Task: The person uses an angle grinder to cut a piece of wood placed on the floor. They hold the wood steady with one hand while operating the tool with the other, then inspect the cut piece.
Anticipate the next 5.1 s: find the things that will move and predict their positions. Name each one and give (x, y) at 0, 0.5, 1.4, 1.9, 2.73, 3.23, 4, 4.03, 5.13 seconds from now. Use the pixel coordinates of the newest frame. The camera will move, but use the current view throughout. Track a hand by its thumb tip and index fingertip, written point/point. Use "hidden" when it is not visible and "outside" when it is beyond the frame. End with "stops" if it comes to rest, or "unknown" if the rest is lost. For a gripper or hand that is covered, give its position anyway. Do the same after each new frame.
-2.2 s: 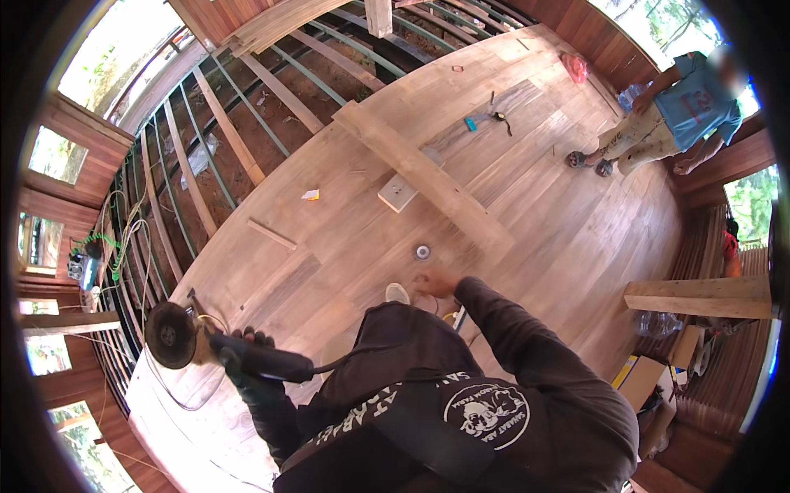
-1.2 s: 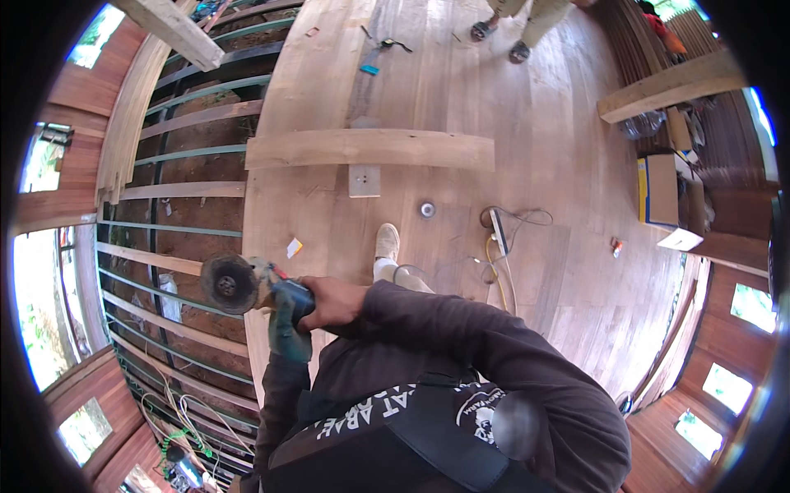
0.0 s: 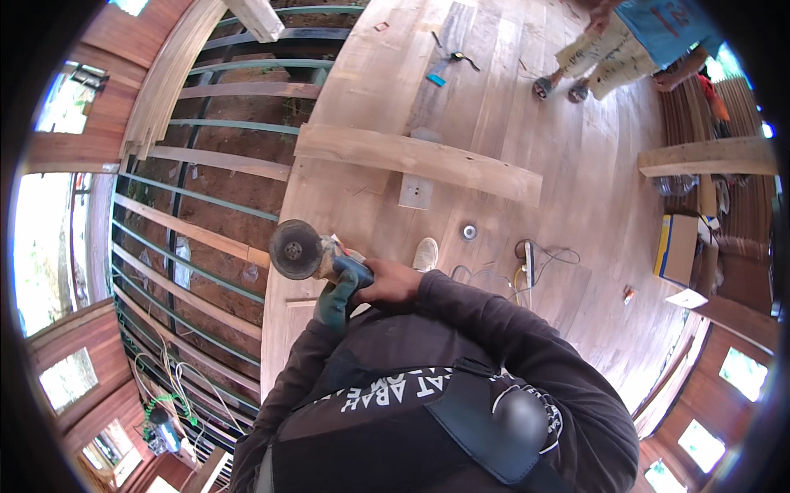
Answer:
angle grinder: (327, 260) (334, 257) (337, 250) (298, 201) (342, 140) (391, 161) (442, 185) (441, 183) (458, 168)
left hand: (347, 273)/(354, 265) (354, 277)/(362, 267) (354, 263)/(364, 257) (319, 224)/(331, 223) (344, 154)/(350, 162) (361, 208)/(362, 214) (424, 217)/(421, 220) (425, 214)/(422, 217) (420, 173)/(424, 161)
right hand: (356, 300)/(361, 282) (365, 301)/(368, 281) (371, 292)/(373, 274) (316, 242)/(332, 216) (352, 139)/(340, 148) (387, 159)/(378, 164) (456, 189)/(435, 186) (455, 186)/(435, 184) (454, 164)/(456, 168)

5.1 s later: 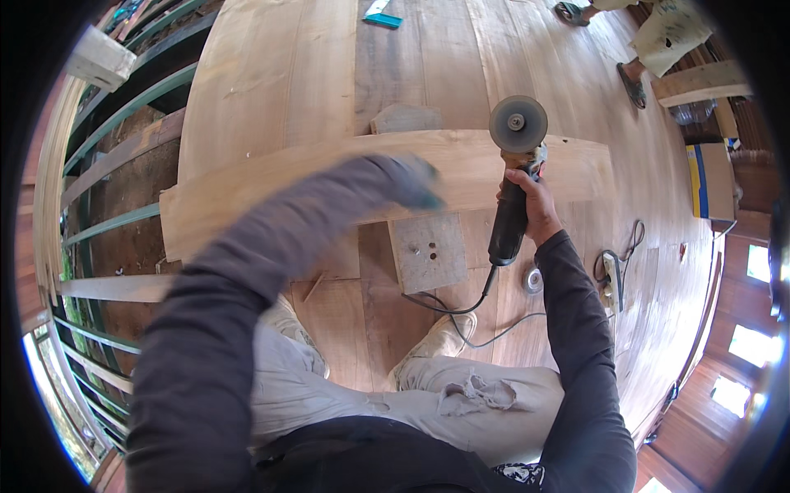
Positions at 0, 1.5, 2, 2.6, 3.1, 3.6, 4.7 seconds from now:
angle grinder: (516, 179) (508, 242) (502, 242) (509, 258) stops
long light wooden plank: (401, 173) (436, 184) (435, 183) (433, 188) (431, 186) stops
left hand: (435, 213)/(426, 179) (318, 163)/(298, 144) (303, 178)/(286, 166) (304, 178)/(284, 166) stops
right hand: (508, 172)/(507, 178) (494, 245)/(496, 240) (488, 244)/(494, 238) (495, 263)/(502, 257) stops

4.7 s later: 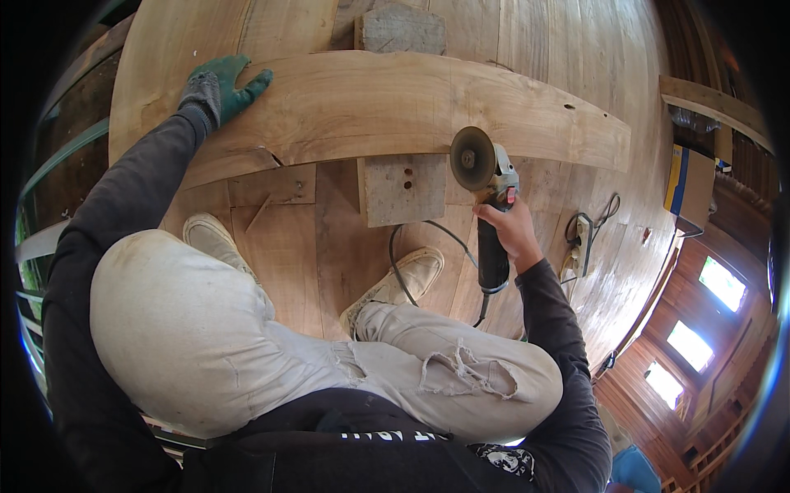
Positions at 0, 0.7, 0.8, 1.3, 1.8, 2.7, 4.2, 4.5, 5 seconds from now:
angle grinder: (491, 206) (493, 201) (494, 200) (494, 205) (494, 191) (495, 181) (497, 158) (498, 152) (499, 145)
right hand: (476, 208)/(483, 200) (478, 204)/(484, 196) (478, 203)/(484, 195) (478, 206)/(486, 198) (479, 192)/(487, 186) (480, 182)/(487, 174) (484, 160)/(488, 156) (484, 154)/(488, 151) (485, 146)/(489, 145)

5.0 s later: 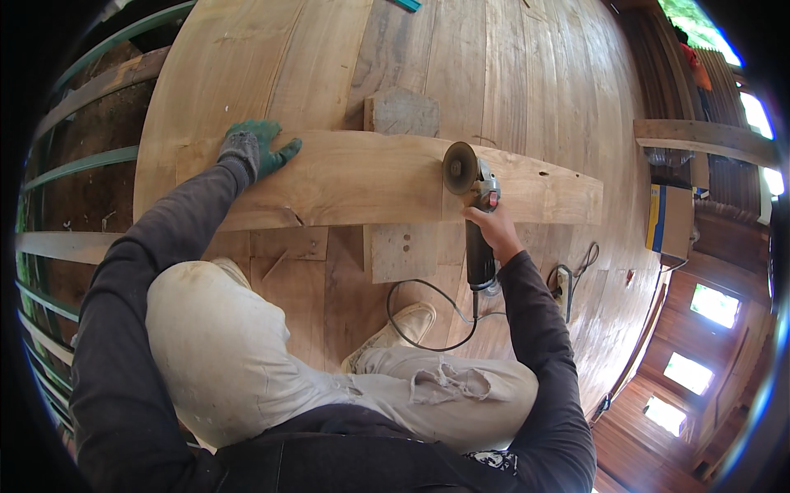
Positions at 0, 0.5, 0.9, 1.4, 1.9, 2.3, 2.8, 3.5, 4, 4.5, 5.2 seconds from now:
angle grinder: (476, 210) (478, 216) (478, 194) (478, 196) (475, 227) (478, 186) (478, 213) (477, 208) (478, 184) (479, 212) (474, 258)
right hand: (465, 211)/(469, 210) (465, 215)/(469, 212) (465, 194)/(470, 194) (466, 198)/(470, 198) (463, 228)/(468, 227) (466, 186)/(470, 187) (465, 214)/(469, 214) (464, 208)/(468, 208) (466, 183)/(468, 182) (466, 212)/(470, 211) (461, 261)/(466, 258)

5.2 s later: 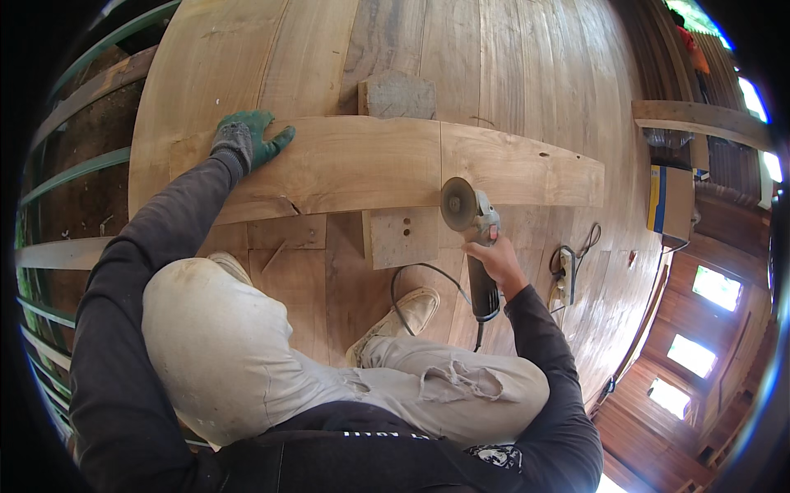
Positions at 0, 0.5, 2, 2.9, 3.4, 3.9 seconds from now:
angle grinder: (478, 243) (477, 230) (480, 206) (501, 236) (502, 212) (500, 217)
long light wooden plank: (397, 163) (397, 163) (398, 163) (392, 161) (377, 156) (362, 152)
left hand: (289, 133)/(265, 122) (289, 132)/(264, 121) (290, 132)/(266, 121) (282, 132)/(270, 104) (255, 197)/(250, 143) (236, 174)/(221, 137)
right hand: (465, 245)/(469, 242) (464, 233)/(469, 229) (467, 207)/(471, 206) (488, 236)/(490, 231) (495, 209)/(496, 204) (489, 218)/(490, 210)

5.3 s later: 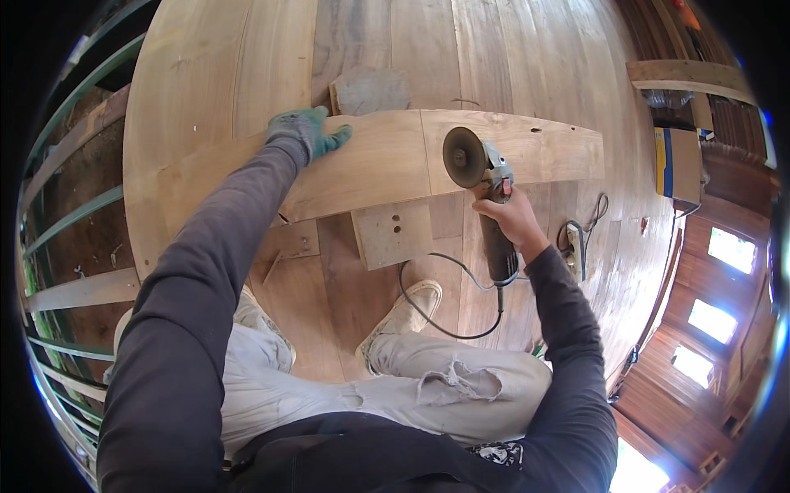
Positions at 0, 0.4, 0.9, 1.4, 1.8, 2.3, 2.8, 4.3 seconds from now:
angle grinder: (490, 197) (484, 220) (481, 223) (478, 222) (477, 212) (476, 189) (474, 161) (476, 186)
left hand: (347, 131)/(314, 124) (351, 117)/(329, 115) (360, 113)/(333, 109) stops
right hand: (476, 208)/(479, 202) (471, 224)/(474, 218) (469, 228)/(473, 220) (467, 228)/(471, 220) (466, 218)/(469, 209) (464, 195)/(470, 189) (461, 165)/(462, 160) (464, 190)/(467, 185)

